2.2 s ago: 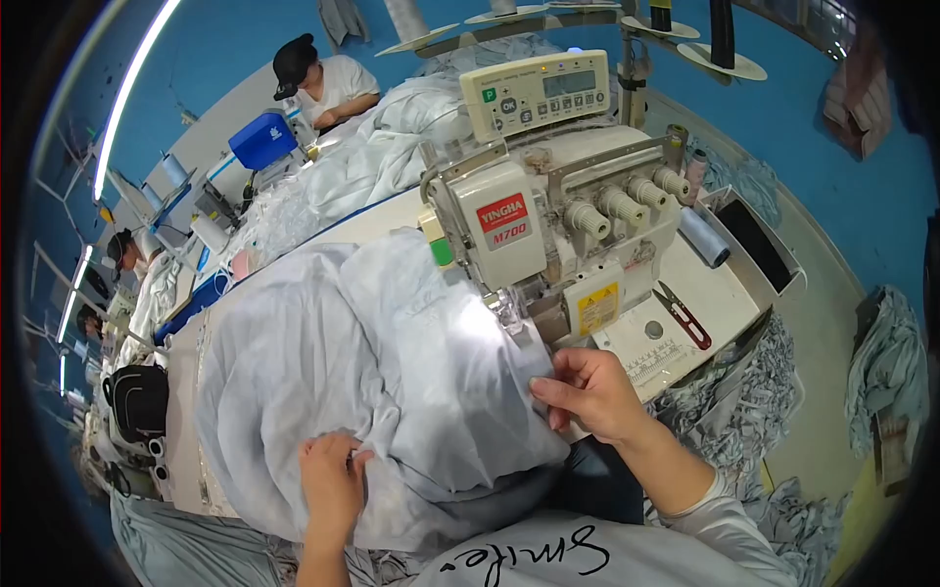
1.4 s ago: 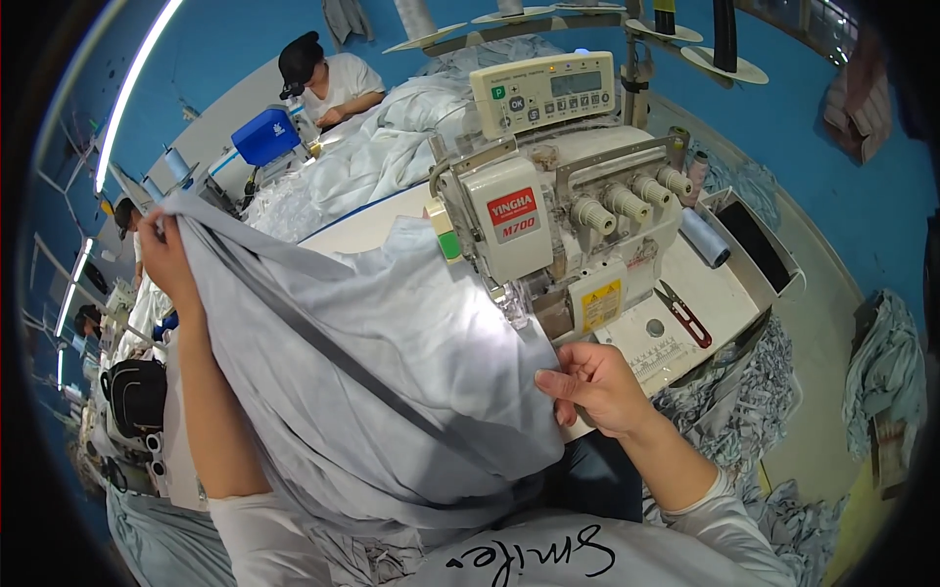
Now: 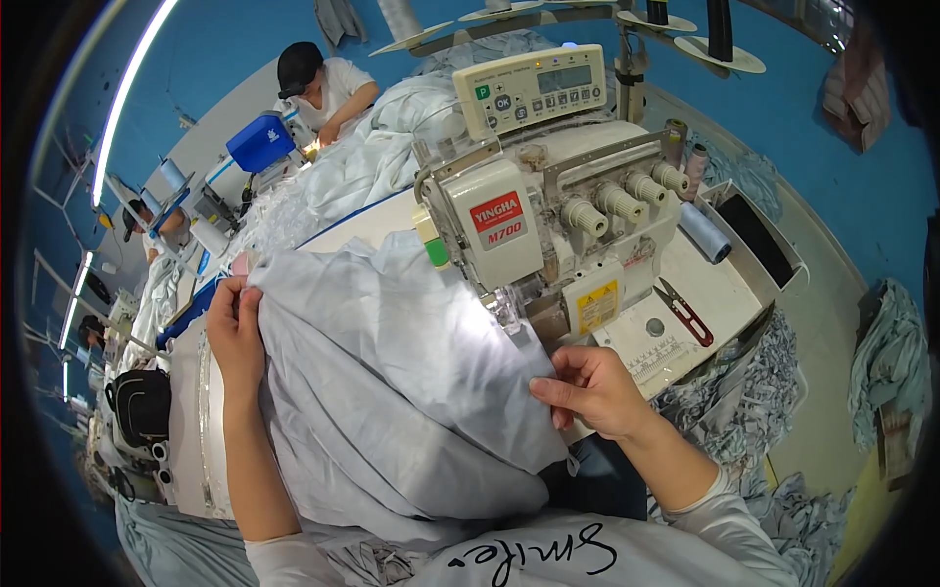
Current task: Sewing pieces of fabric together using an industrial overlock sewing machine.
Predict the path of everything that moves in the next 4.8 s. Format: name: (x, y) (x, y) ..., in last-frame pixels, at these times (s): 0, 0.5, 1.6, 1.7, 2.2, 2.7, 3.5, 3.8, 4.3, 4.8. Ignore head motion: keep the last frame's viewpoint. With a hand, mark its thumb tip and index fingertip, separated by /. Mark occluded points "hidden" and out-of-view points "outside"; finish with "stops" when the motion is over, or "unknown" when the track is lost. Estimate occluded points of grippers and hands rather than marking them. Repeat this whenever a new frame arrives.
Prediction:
light blue-grey fabric piece: (397, 382) (385, 369) (352, 353) (352, 351) (338, 324) (395, 354) (359, 388) (361, 386) (347, 387) (310, 406)
left hand: (250, 291)/(251, 290) (222, 217)/(225, 218) (186, 153)/(184, 157) (186, 149)/(184, 154) (164, 112)/(159, 118) (368, 240)/(359, 212) (506, 401)/(523, 379) (496, 411)/(511, 379) (474, 399)/(501, 368) (444, 339)/(462, 311)
right hand: (536, 383)/(547, 393) (535, 386)/(541, 394) (529, 388)/(533, 395) (538, 382)/(537, 391) (533, 385)/(538, 394) (540, 378)/(545, 388) (543, 372)/(552, 387) (545, 387)/(543, 416) (529, 382)/(535, 374) (588, 349)/(597, 326)

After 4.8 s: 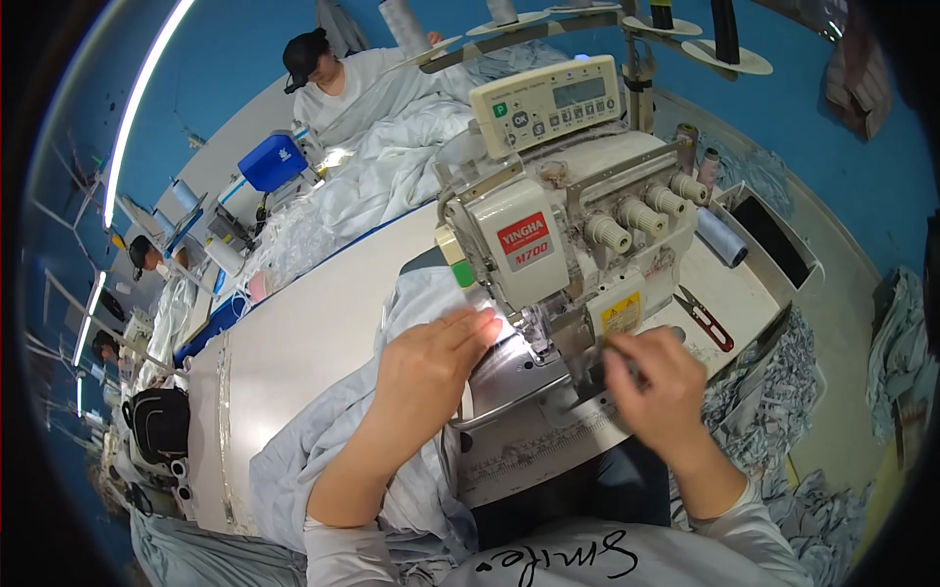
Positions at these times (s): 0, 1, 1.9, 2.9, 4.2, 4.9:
light blue-grey fabric piece: (338, 426) (308, 457) (304, 455) (577, 424) (306, 561) hidden
red-handled thread snips: (705, 318) (527, 349) (705, 314) hidden hidden hidden
left hand: (472, 356)/(489, 328) (411, 363)/(413, 355) (427, 357)/(434, 342) (438, 517)/(459, 509) (294, 580)/(279, 580) outside
right hand: (614, 360)/(622, 338) (558, 374)/(556, 333) (709, 328)/(721, 307) (497, 521)/(490, 447) outside/(310, 570) outside

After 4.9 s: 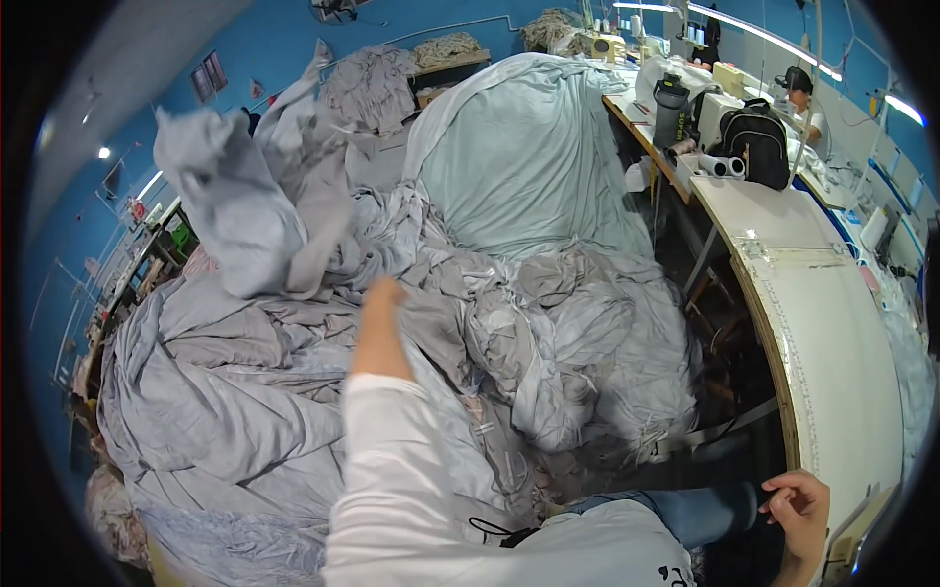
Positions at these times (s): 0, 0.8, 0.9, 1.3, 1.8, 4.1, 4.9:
grey fabric piece: hidden (612, 308) (612, 308) (615, 281) (605, 286) (680, 295) (740, 401)
left hand: (379, 296)/(370, 289) (532, 460)/(525, 450) (534, 457)/(526, 447) (520, 368)/(518, 362) (518, 356)/(515, 364) (758, 37)/(748, 32) (853, 329)/(871, 324)
right hand: (777, 495)/(774, 486) (769, 361)/(780, 322) (765, 356)/(777, 314) (749, 330)/(763, 280) (753, 334)/(766, 270) (844, 313)/(832, 300) (817, 392)/(851, 367)

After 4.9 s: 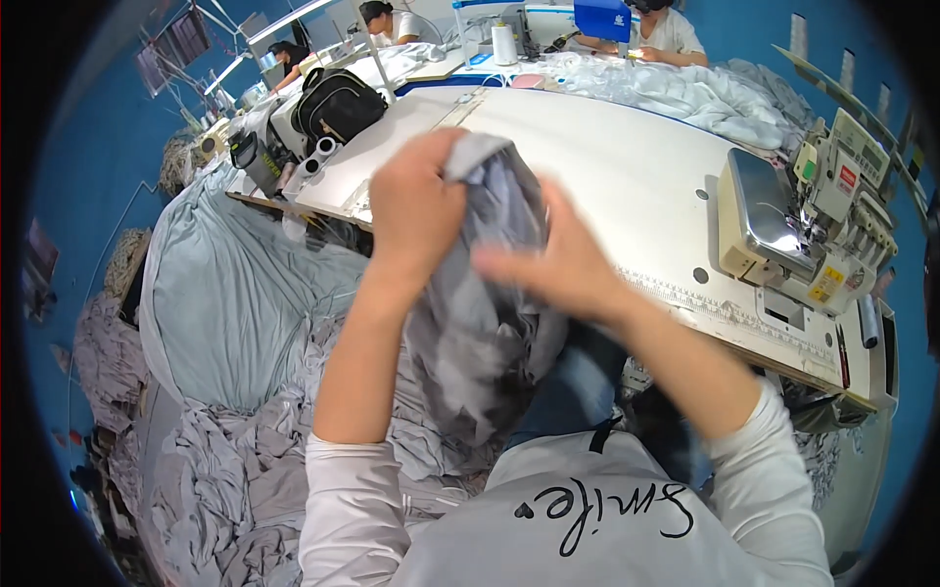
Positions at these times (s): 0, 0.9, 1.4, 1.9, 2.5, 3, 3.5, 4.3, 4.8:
grey fabric piece: (485, 301) (354, 349) (544, 381) (507, 386) (477, 400) (537, 412) (500, 395) (667, 356) (670, 380)
left hand: (451, 166)/(467, 135) (308, 343)/(310, 320) (540, 437)/(534, 380) (567, 401)/(574, 385) (601, 446)/(612, 425) (529, 466)/(563, 460) (436, 249)/(459, 250) (714, 310)/(718, 299) (719, 340)/(728, 326)
right hand: (486, 249)/(519, 177) (311, 234)/(318, 235) (518, 378)/(517, 366) (513, 355)/(498, 320) (475, 323)/(483, 324) (698, 292)/(679, 292) (706, 513)/(710, 508) (709, 428)/(744, 402) (654, 396)/(660, 376)

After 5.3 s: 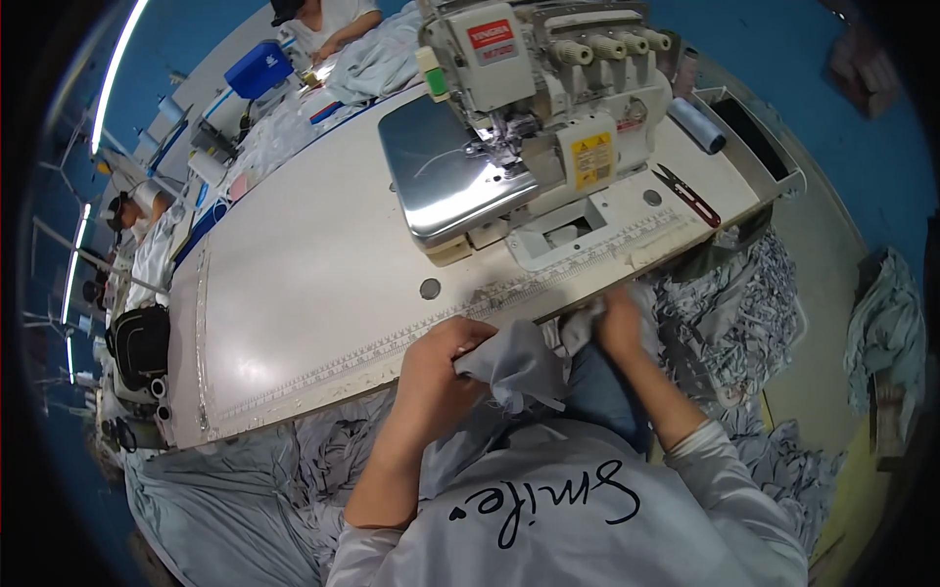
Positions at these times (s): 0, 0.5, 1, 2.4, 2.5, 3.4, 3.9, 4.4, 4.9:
grey fabric piece: (514, 370) (545, 368) (560, 383) (370, 289) (375, 285) (431, 307) (449, 299) (451, 298) (400, 297)
left hand: (480, 372)/(492, 332) (534, 360)/(549, 333) (538, 390)/(536, 356) (166, 242)/(148, 229) (192, 220)/(170, 206) (461, 214)/(463, 203) (471, 212)/(495, 183) (472, 199)/(488, 176) (514, 246)/(541, 222)
right hand: (594, 318)/(594, 297) (599, 389)/(592, 371) (568, 390)/(569, 381) (544, 246)/(545, 219) (537, 239)/(534, 210) (552, 188)/(559, 170) (531, 181)/(546, 186) (540, 180)/(550, 161) (567, 284)/(564, 247)

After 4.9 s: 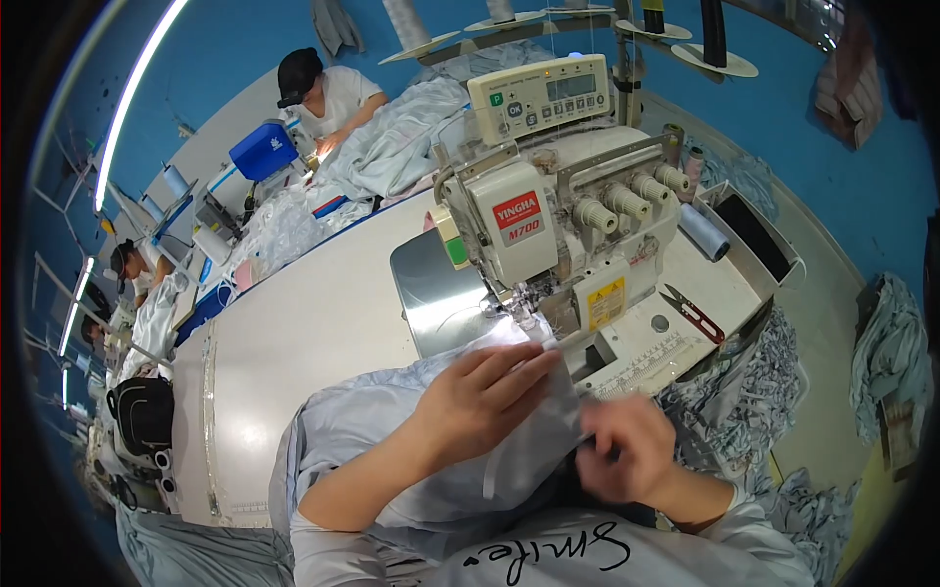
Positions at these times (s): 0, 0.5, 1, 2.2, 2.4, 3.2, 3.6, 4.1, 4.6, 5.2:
grey fabric piece: (426, 455) (449, 467) (465, 451) (461, 415) (445, 413) (395, 382) (369, 355) (338, 338) (423, 408) (368, 374)
left hand: (529, 400)/(554, 380) (513, 395)/(535, 377) (489, 379)/(515, 360) (321, 491)/(294, 480) (292, 462)/(264, 454) (168, 276)/(173, 299) (122, 179)/(127, 176) (103, 102)/(112, 88) (327, 439)/(327, 446) (167, 215)/(162, 211)
right hand: (578, 438)/(577, 413) (558, 398)/(559, 407) (551, 389)/(553, 392) (545, 378)/(553, 391) (547, 376)/(555, 390) unknown

